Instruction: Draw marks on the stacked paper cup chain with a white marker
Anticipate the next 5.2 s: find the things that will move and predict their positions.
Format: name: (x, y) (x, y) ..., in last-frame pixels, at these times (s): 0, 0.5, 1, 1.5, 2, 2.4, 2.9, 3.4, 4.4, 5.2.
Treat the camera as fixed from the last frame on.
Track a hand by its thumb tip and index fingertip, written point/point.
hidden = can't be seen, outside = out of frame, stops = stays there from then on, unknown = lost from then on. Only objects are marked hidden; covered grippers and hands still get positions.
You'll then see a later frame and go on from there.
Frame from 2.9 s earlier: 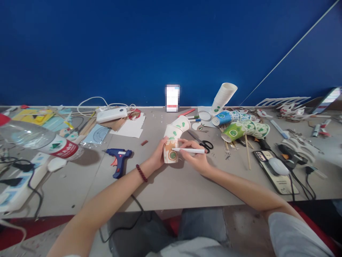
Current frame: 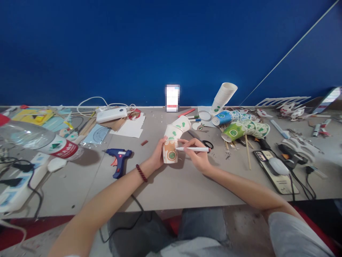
white marker pen: (192, 149) (192, 149) (191, 148) (191, 148) (192, 150) (187, 152) stops
right hand: (184, 147)/(185, 149) (183, 146)/(185, 148) (183, 146)/(185, 148) (182, 146)/(183, 147) (182, 149)/(183, 148) (178, 153)/(178, 150) (178, 155)/(179, 154) (179, 152)/(178, 149) (178, 154)/(180, 156) (178, 153)/(180, 156)

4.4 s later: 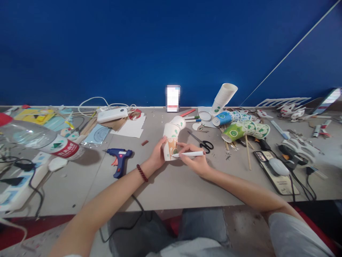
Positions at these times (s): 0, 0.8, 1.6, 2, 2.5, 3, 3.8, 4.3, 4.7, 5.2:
right hand: (178, 154)/(180, 156) (178, 153)/(181, 156) (181, 150)/(180, 149) (180, 153)/(181, 155) (180, 151)/(181, 153) (181, 150)/(181, 152) (180, 150)/(181, 150) (182, 149)/(182, 150) (179, 154)/(180, 155) (177, 156)/(178, 156)

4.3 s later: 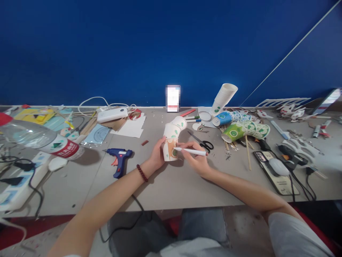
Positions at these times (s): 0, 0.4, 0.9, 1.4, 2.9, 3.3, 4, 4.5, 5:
white marker pen: (190, 151) (188, 155) stops
right hand: (182, 149)/(182, 149) (179, 154)/(180, 155) (177, 156)/(178, 156) (178, 155)/(177, 154) (177, 156)/(178, 156) (178, 155)/(178, 154) (177, 156)/(179, 158) stops

